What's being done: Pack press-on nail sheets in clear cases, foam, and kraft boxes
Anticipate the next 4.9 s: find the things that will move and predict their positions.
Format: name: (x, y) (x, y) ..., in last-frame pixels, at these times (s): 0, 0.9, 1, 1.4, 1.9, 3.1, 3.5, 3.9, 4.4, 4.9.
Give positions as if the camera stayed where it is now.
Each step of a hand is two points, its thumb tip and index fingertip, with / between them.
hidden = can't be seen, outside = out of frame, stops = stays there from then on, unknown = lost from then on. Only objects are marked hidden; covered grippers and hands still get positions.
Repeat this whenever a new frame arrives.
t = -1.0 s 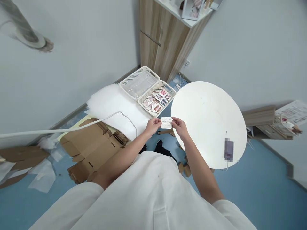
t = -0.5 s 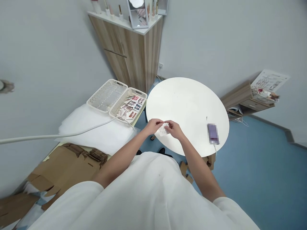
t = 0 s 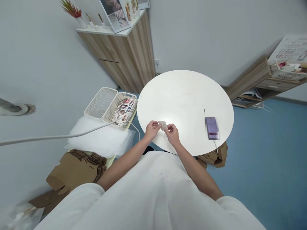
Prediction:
purple press-on nail sheet: (163, 126) (172, 127) (172, 128) (165, 125) (149, 120) (146, 112) stops
left hand: (161, 126)/(159, 124) (169, 124)/(171, 127) (169, 125)/(172, 127) (162, 129)/(162, 118) (148, 126)/(149, 117) (144, 122)/(144, 116) (143, 121)/(143, 114) (143, 121)/(143, 114) (143, 130)/(141, 122) (131, 141)/(130, 136)
right hand: (165, 129)/(167, 129) (178, 126)/(176, 125) (177, 125)/(175, 126) (169, 123)/(170, 121) (150, 124)/(154, 117) (144, 126)/(148, 119) (143, 124)/(147, 118) (144, 124)/(148, 117) (151, 131)/(151, 120) (145, 141)/(142, 135)

